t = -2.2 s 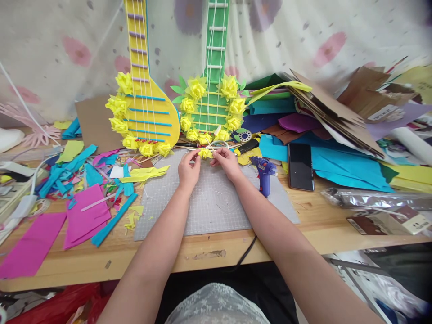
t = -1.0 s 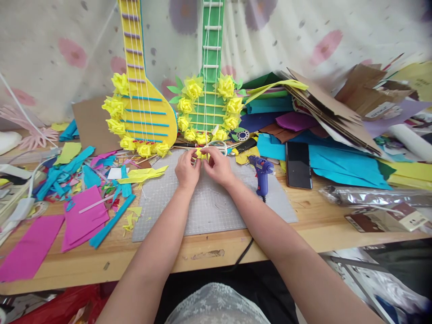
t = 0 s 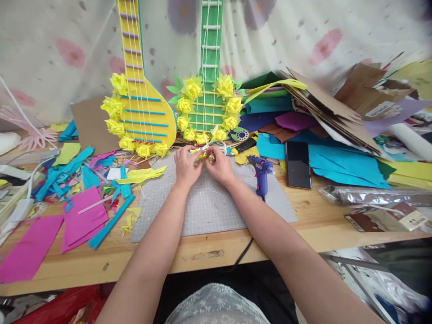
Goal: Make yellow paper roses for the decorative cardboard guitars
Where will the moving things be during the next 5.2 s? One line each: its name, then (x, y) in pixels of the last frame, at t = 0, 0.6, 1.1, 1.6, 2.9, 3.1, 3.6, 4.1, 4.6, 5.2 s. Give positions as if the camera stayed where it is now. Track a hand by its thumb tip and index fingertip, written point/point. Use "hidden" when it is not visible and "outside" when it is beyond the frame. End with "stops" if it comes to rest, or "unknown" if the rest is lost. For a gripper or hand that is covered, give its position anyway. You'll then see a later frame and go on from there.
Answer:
yellow paper rose: (203, 156) (203, 157) (202, 158) (202, 160) (204, 151) (205, 155) (205, 151) (199, 143) (204, 144) (207, 148)
thin wooden stick: hidden hidden hidden hidden hidden (213, 140) (221, 140) (228, 139) (214, 150) (214, 150)
left hand: (199, 160)/(204, 151) (198, 160)/(203, 153) (198, 159)/(202, 155) (197, 156)/(200, 158) (201, 157)/(201, 155) (200, 160)/(201, 157) (200, 156)/(204, 156) (192, 152)/(193, 153) (203, 157)/(205, 157) (200, 156)/(204, 155)
right hand: (207, 160)/(206, 154) (207, 160)/(206, 154) (208, 159)/(205, 153) (206, 158)/(207, 154) (208, 155)/(207, 154) (210, 154)/(211, 152) (208, 155)/(207, 154) (217, 151)/(221, 145) (206, 153)/(217, 146) (206, 154)/(216, 145)

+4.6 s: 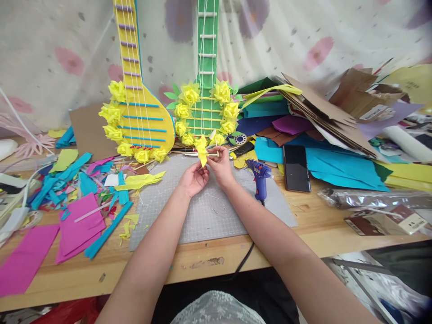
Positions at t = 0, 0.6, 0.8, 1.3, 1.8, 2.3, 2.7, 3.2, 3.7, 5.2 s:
yellow paper rose: (202, 149) (205, 153) (210, 154) (208, 154) (210, 153) (194, 147) (198, 148) (197, 148) (192, 148) (192, 151)
thin wooden stick: (213, 155) (212, 155) hidden hidden hidden (193, 160) (198, 158) (197, 160) (197, 158) (197, 162)
left hand: (201, 162)/(204, 162) (198, 161)/(202, 160) (201, 160)/(204, 160) (200, 160)/(203, 161) (201, 161)/(200, 161) (192, 158)/(190, 157) (197, 160)/(194, 158) (194, 157)/(192, 157) stops
right hand: (205, 158)/(216, 151) (204, 159)/(214, 150) (208, 156)/(218, 149) (207, 157)/(216, 149) (209, 154)/(216, 149) (200, 163)/(199, 162) (205, 158)/(205, 160) (201, 163)/(202, 164) (200, 162)/(200, 166) (200, 162)/(201, 162)

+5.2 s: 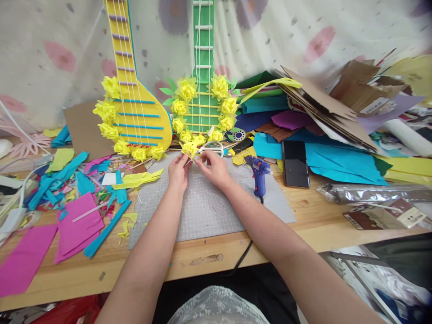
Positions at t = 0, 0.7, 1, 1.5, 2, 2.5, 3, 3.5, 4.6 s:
yellow paper rose: (190, 148) (198, 152) (199, 152) (190, 150) (187, 149) (188, 150) (188, 150) (188, 149) (180, 149)
thin wooden stick: (195, 159) (201, 167) (200, 169) (195, 162) (196, 159) (198, 157) (198, 158) (196, 159) (197, 154)
left hand: (189, 153)/(187, 153) (198, 157)/(195, 156) (198, 157)/(195, 156) (191, 153)/(190, 154) (190, 152)/(189, 153) (194, 154)/(190, 154) (191, 153)/(190, 153) (188, 150)/(190, 154) (181, 152)/(180, 153)
right hand: (198, 160)/(199, 159) (198, 154)/(194, 153) (199, 153)/(195, 152) (203, 154)/(203, 146) (199, 159)/(203, 160) (201, 158)/(203, 161) (200, 159)/(202, 164) (198, 161)/(201, 164) (201, 161)/(204, 162)

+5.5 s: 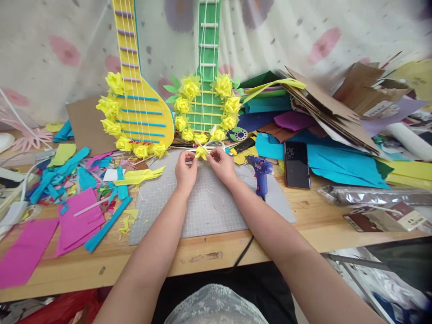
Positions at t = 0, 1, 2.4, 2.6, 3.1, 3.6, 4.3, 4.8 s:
thin wooden stick: (208, 151) (208, 145) hidden hidden (213, 142) (213, 142) (210, 143) (208, 142)
left hand: (196, 159)/(193, 155) (198, 158)/(199, 151) (200, 161)/(204, 152) (198, 161)/(204, 152) (199, 158)/(203, 153) (196, 160)/(199, 152) (198, 157)/(196, 149) (197, 153)/(194, 150)
right hand: (207, 156)/(211, 158) (205, 159)/(201, 153) (207, 158)/(209, 151) (207, 158)/(209, 151) (207, 159)/(207, 152) (207, 159)/(208, 151) (204, 158)/(207, 153) (203, 159)/(206, 154)

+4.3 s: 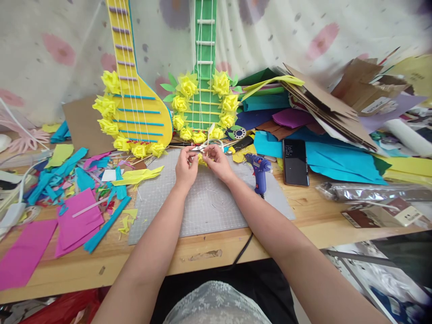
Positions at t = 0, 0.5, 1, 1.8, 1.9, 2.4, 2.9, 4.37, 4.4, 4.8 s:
yellow paper rose: (202, 160) (200, 160) (198, 160) (199, 150) (199, 148) (205, 154) (206, 151) stops
left hand: (196, 156)/(194, 148) (195, 152)/(192, 149) (191, 151)/(191, 148) (195, 159)/(199, 157) (193, 159)/(197, 157) (196, 159)/(197, 159) (200, 159)/(197, 155) stops
right hand: (202, 157)/(205, 152) (201, 158)/(204, 153) (204, 157)/(203, 153) (205, 156)/(202, 152) (205, 155)/(204, 151) (207, 151)/(213, 146) (205, 153)/(213, 145) (209, 154)/(214, 144) stops

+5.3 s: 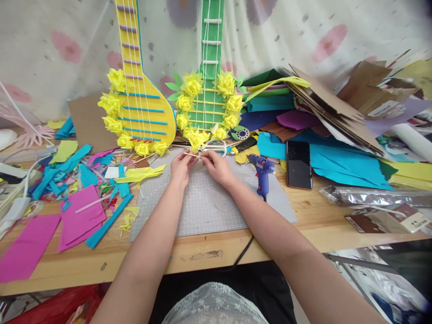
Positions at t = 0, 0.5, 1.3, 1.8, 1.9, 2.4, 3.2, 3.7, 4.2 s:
yellow paper rose: (196, 140) (200, 141) (201, 144) (203, 145) (204, 147) (204, 145) stops
thin wooden stick: (194, 155) (199, 154) (204, 161) hidden hidden hidden (202, 161) (206, 162) (208, 159)
left hand: (193, 152)/(190, 151) (196, 153)/(194, 151) (195, 156)/(200, 152) (200, 153)/(197, 155) (202, 154)/(197, 156) (204, 153)/(198, 155) (199, 155)/(202, 150) (199, 155)/(200, 151) (198, 153)/(196, 153)
right hand: (202, 159)/(200, 161) (206, 156)/(206, 160) (206, 155)/(207, 150) (206, 154)/(206, 150) (204, 155)/(204, 152) (210, 154)/(208, 152) (208, 155)/(207, 150) (209, 150)/(214, 152) (210, 153)/(214, 150)

